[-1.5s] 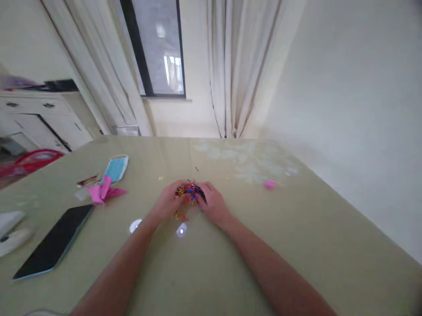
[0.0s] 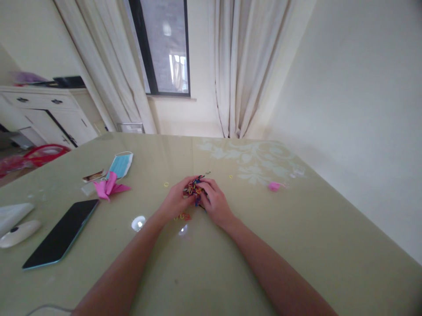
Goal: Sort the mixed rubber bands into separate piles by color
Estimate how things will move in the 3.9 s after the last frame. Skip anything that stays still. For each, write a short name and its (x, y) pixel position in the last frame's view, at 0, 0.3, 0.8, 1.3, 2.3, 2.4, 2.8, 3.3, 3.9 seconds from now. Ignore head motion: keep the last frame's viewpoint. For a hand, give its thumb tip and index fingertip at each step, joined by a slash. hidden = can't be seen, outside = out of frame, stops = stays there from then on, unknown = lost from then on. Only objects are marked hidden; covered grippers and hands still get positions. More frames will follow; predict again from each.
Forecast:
pile of multicolored rubber bands: (194, 190) (196, 197) (200, 198) (200, 194) (202, 198) (201, 196) (200, 192) (195, 197) (198, 197)
left hand: (196, 195)/(199, 178) (192, 191)/(195, 182) (195, 210)/(202, 192) (197, 191)/(199, 178) (200, 210)/(204, 191) (201, 205)/(205, 188) (198, 192)/(201, 179) (186, 215)/(194, 191) (186, 214)/(194, 186)
right hand: (202, 192)/(194, 186) (207, 191)/(198, 183) (207, 205)/(202, 195) (205, 190)/(201, 186) (204, 209)/(200, 190) (204, 203)/(200, 191) (208, 193)/(199, 184) (204, 201)/(197, 187) (213, 214)/(208, 187)

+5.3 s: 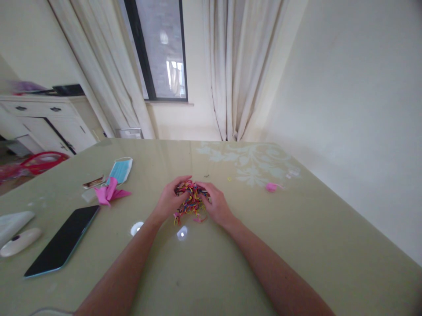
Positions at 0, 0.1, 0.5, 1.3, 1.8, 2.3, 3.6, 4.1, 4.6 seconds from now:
left hand: (189, 192)/(191, 178) (188, 190)/(192, 180) (190, 216)/(188, 186) (188, 188)/(188, 178) (195, 217)/(194, 188) (192, 196)/(197, 185) (193, 200)/(198, 186) (192, 189)/(193, 181) (192, 188)/(195, 185)
right hand: (200, 194)/(192, 183) (199, 195)/(190, 185) (191, 210)/(195, 186) (200, 195)/(191, 184) (194, 207)/(200, 184) (201, 194)/(193, 189) (198, 198)/(193, 191) (201, 195)/(193, 186) (200, 194)/(193, 189)

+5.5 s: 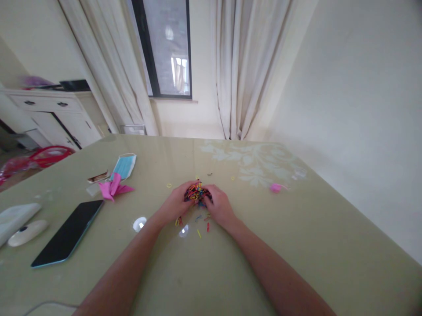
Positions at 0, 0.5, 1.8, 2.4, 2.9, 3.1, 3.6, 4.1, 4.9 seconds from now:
pile of multicolored rubber bands: (197, 194) (195, 196) (193, 203) (195, 203) (198, 202) (198, 201) (197, 200) (202, 208) (192, 190)
left hand: (196, 201)/(200, 183) (193, 189)/(194, 177) (189, 181)/(193, 179) (193, 185)/(199, 182) (192, 182)/(196, 179) (190, 180)/(194, 178) (191, 180)/(193, 179) (194, 192)/(197, 185) (192, 190)/(193, 181)
right hand: (205, 196)/(198, 190) (201, 194)/(199, 184) (226, 172)/(225, 167) (226, 171)/(222, 167) (207, 179)/(200, 172) (205, 180)/(196, 175) (201, 182)/(190, 180) (198, 211)/(197, 187) (189, 187)/(188, 179)

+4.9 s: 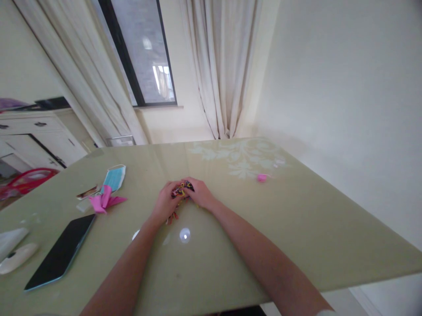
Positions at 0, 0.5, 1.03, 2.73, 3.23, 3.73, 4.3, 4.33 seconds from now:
pile of multicolored rubber bands: (182, 190) (183, 199) (189, 200) (179, 201) stops
left hand: (185, 192)/(185, 184) (175, 187)/(181, 183) (176, 192)/(185, 186) unknown
right hand: (182, 189)/(180, 183) (180, 180)/(178, 178) (189, 186)/(186, 182) (217, 195)/(214, 195) (216, 197)/(213, 196) (217, 198)/(214, 198) stops

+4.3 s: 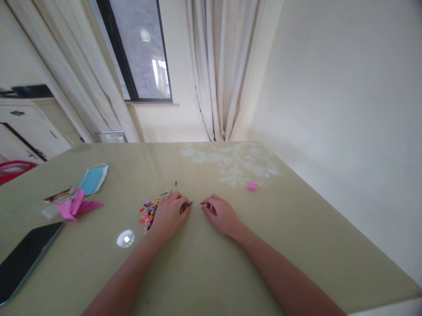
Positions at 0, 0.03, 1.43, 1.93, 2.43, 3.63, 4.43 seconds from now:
blue rubber band: hidden hidden (203, 206) (202, 205) (224, 207) hidden (222, 189)
blue rubber band: hidden hidden (198, 211) (201, 210) (203, 210) (205, 203) (220, 213)
left hand: (189, 207)/(189, 206) (188, 206)/(189, 207) (184, 199)/(186, 197) (193, 204)/(200, 200) (201, 210)/(201, 212) (201, 202)/(198, 191) (192, 204)/(193, 202)
right hand: (204, 207)/(201, 206) (204, 207)/(201, 206) (206, 204)/(203, 201) (203, 205)/(203, 207) (226, 204)/(226, 209) (216, 192)/(215, 193) (229, 210)/(220, 199)

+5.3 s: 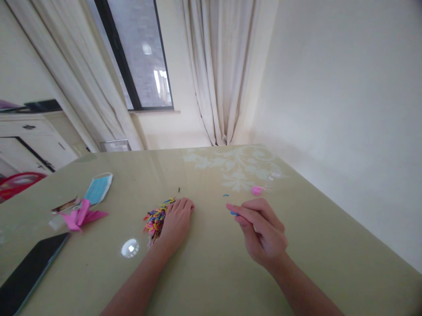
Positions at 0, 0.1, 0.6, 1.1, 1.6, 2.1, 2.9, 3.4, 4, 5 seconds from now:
blue rubber band: (234, 213) (238, 207) (228, 194) stops
black rubber band: hidden hidden (192, 201) (204, 204) (209, 210) (224, 207) (229, 191) (227, 202) hidden (225, 202)
black rubber band: hidden hidden hidden hidden hidden hidden hidden (186, 197) (198, 206) (229, 212)
left hand: (190, 208)/(193, 210) (189, 206)/(192, 207) (190, 200)/(192, 201) (202, 206)/(202, 202) (206, 212)/(205, 205) (195, 203)/(197, 201) (189, 207)/(191, 208) (187, 197)/(188, 198) (197, 202)/(198, 203) (196, 208)/(196, 207)
right hand: (240, 214)/(229, 205) (242, 207)/(233, 197) (230, 194)/(227, 196) (218, 200)/(215, 195) (213, 209)/(208, 209) (228, 205)/(227, 208) (233, 193)/(232, 193) (231, 202)/(229, 203) (215, 207)/(215, 202) (233, 213)/(232, 213)

